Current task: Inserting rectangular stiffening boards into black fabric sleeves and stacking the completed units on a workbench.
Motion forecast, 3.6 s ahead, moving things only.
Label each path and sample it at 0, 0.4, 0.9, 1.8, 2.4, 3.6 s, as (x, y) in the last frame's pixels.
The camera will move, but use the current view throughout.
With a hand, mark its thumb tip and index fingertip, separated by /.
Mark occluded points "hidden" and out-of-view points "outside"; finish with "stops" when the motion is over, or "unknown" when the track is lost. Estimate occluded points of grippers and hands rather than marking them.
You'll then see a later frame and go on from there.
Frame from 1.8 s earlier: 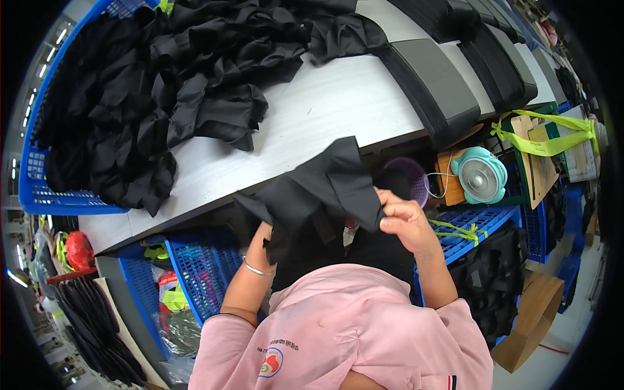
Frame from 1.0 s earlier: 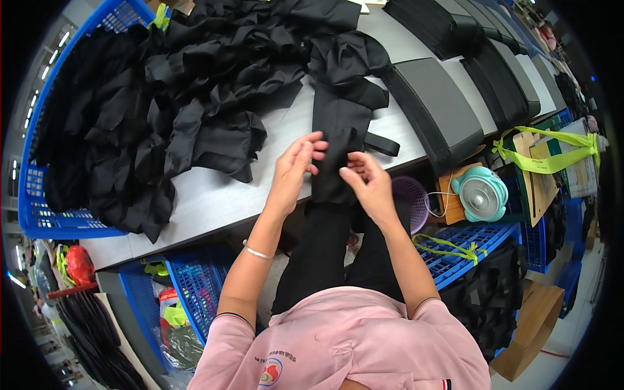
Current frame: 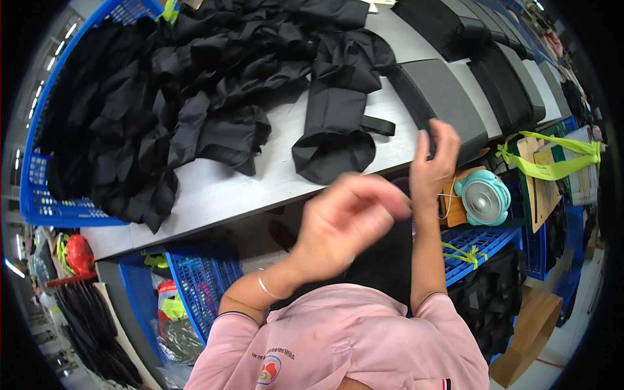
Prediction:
black fabric sleeve: (335, 115) (335, 115) (335, 115) (335, 115) (344, 107) (391, 163)
rectangular stiffening board: (445, 99) (444, 96) (437, 107) (361, 209) (359, 201) (385, 176)
left hand: (379, 214)/(386, 193) outside (408, 257)/(414, 204) (365, 226)/(360, 203) (309, 153)/(322, 121) (357, 242)/(341, 206)
right hand: (422, 134)/(436, 119) (446, 120)/(449, 114) (457, 159)/(459, 153) (369, 248)/(374, 225) (376, 230)/(379, 199) (397, 194)/(390, 179)

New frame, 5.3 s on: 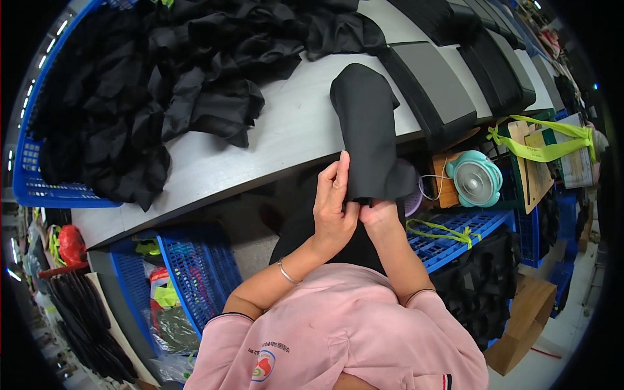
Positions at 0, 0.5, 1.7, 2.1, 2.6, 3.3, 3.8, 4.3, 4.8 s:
black fabric sleeve: (369, 135) (342, 120) (345, 114) (354, 105) (344, 110) (335, 132) (335, 149) (351, 215) (354, 217)
left hand: (349, 195)/(347, 154) (305, 180)/(310, 163) (311, 160)/(302, 142) (340, 175)/(341, 168) (357, 167)/(365, 164) (338, 113)/(341, 97) (312, 139)/(305, 127) (322, 198)/(329, 184) (332, 201)/(336, 193)
right hand: (377, 158)/(361, 149) (332, 175)/(329, 162) (328, 166)/(329, 156) (331, 156)/(335, 154) (332, 172)/(329, 161) (331, 189)/(326, 181) (335, 215)/(335, 211) (374, 209)/(368, 202) (413, 196)/(418, 167)

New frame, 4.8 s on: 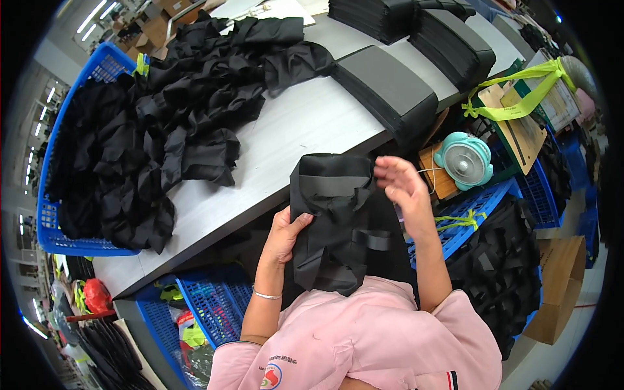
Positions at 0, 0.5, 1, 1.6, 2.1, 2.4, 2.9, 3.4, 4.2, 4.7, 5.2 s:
black fabric sleeve: (331, 224) (318, 216) (303, 171) (297, 178) (388, 215) (517, 240) hidden hidden hidden hidden hidden
black fabric sleeve: (199, 158) (199, 158) (199, 158) (199, 158) (199, 158) (199, 158) (199, 158) (199, 158) (300, 146) (325, 152) (328, 152)
left hand: (311, 216)/(314, 208) (301, 206)/(306, 197) (269, 212)/(288, 205) (279, 220)/(285, 223) (308, 227)/(318, 223) (325, 235)/(328, 228) (330, 239)/(333, 232) (340, 241)/(346, 232) (332, 239)/(342, 231) (320, 160)/(317, 154) (357, 210)/(355, 206)
right hand: (381, 191)/(380, 163) (317, 155)/(333, 150) (313, 124)/(327, 123) (321, 130)/(331, 131) (426, 226)/(424, 221) (515, 276)/(514, 272) (514, 308)/(517, 318) (337, 193)/(327, 185) (317, 171)/(314, 165) (352, 192)/(358, 176) (352, 184)/(340, 176)

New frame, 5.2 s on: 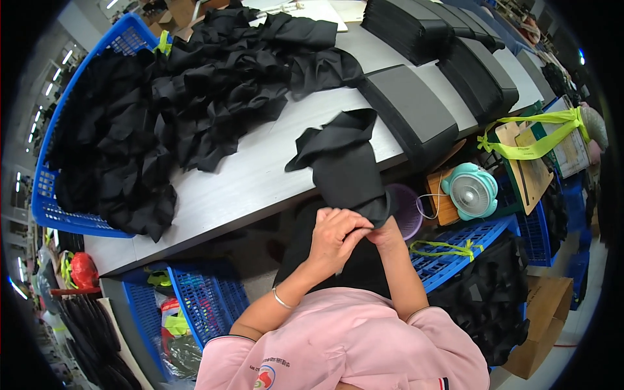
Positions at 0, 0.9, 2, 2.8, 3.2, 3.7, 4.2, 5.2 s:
black fabric sleeve: (346, 168) (388, 235) (388, 195) (309, 201) (331, 228) (355, 280) (310, 239) (305, 245)
left hand: (367, 231)/(366, 227) (377, 256)/(378, 240) (385, 272)/(378, 241) (276, 145)/(285, 147) (325, 196)/(330, 197) (332, 254)/(349, 247) (304, 237)/(307, 227) (340, 241)/(344, 221)
right hand: (364, 203)/(353, 193) (386, 180)/(379, 166) (373, 166)/(369, 164) (346, 262)/(332, 251) (346, 207)/(346, 193) (319, 224)/(318, 224) (336, 239)/(332, 231) (379, 184)/(363, 173)

